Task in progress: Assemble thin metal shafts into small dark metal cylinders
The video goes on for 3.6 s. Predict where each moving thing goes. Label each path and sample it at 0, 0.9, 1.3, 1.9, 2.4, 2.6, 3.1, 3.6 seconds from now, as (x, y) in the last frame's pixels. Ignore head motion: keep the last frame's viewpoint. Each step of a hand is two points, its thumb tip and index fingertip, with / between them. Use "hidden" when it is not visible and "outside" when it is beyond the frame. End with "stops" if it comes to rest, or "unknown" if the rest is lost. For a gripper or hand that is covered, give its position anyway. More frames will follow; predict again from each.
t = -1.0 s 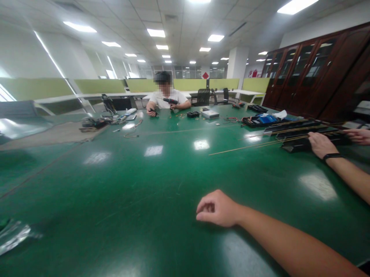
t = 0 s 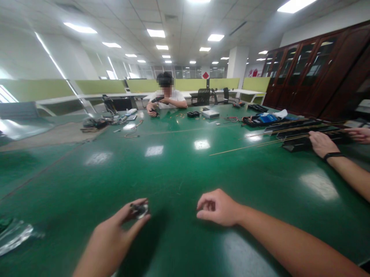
right hand: (198, 218)/(200, 212) (200, 208)/(200, 197) (203, 204)/(200, 191) (204, 203)/(200, 195) (203, 202)/(201, 199) (203, 200)/(202, 197) (205, 195)/(205, 194) (206, 194)/(206, 193)

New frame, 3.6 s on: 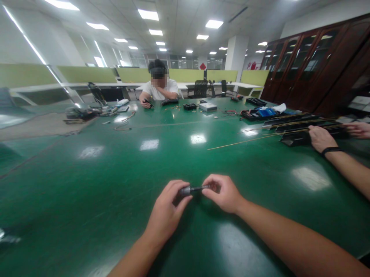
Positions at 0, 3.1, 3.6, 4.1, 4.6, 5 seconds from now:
right hand: (203, 191)/(204, 190) (196, 212)/(197, 212) (196, 214)/(197, 212) (196, 214)/(197, 212) (196, 210)/(197, 208) (203, 197)/(199, 189)

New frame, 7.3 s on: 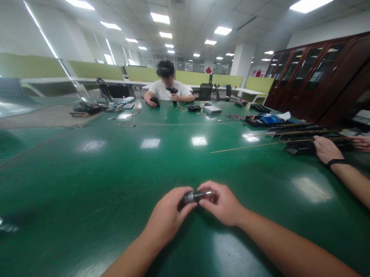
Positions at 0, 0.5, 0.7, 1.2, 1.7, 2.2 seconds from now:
right hand: (201, 203)/(198, 194) (201, 203)/(197, 194) (201, 204)/(197, 197) (201, 201)/(199, 197) (202, 199)/(201, 196) (204, 192)/(205, 192)

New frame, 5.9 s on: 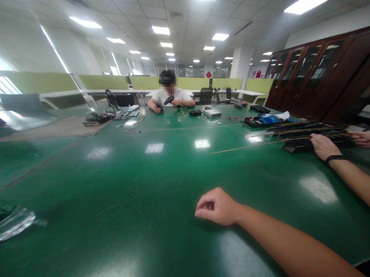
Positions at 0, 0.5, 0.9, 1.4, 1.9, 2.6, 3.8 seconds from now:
right hand: (195, 217)/(197, 214) (195, 218)/(198, 215) (195, 217)/(198, 214) (202, 202)/(201, 188) (200, 200)/(200, 190) (201, 202)/(199, 189) (200, 197)/(199, 193)

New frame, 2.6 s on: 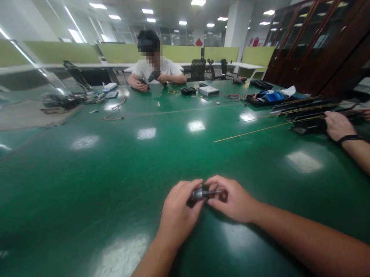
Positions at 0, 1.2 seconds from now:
left hand: (200, 198)/(203, 185) (201, 201)/(201, 193)

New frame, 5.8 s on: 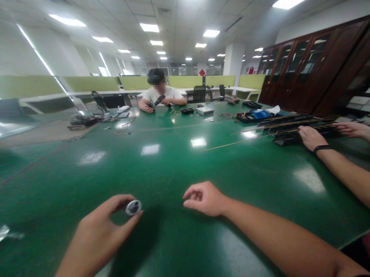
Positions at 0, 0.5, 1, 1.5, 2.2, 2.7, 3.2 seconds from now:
dark metal cylinder with shaft: (133, 208) (175, 196) (176, 194) (178, 197) (179, 197) (178, 197) (176, 195)
left hand: (141, 212)/(134, 203) (180, 200)/(179, 192) (182, 198)/(182, 189) (184, 201)/(186, 191) (184, 201)/(186, 192) (183, 200)/(185, 191) (181, 199)/(181, 189)
right hand: (184, 206)/(184, 200) (191, 196)/(186, 183) (190, 198)/(186, 185) (189, 199)/(186, 190) (189, 200)/(186, 195) (189, 200)/(187, 195) (188, 197)/(188, 193)

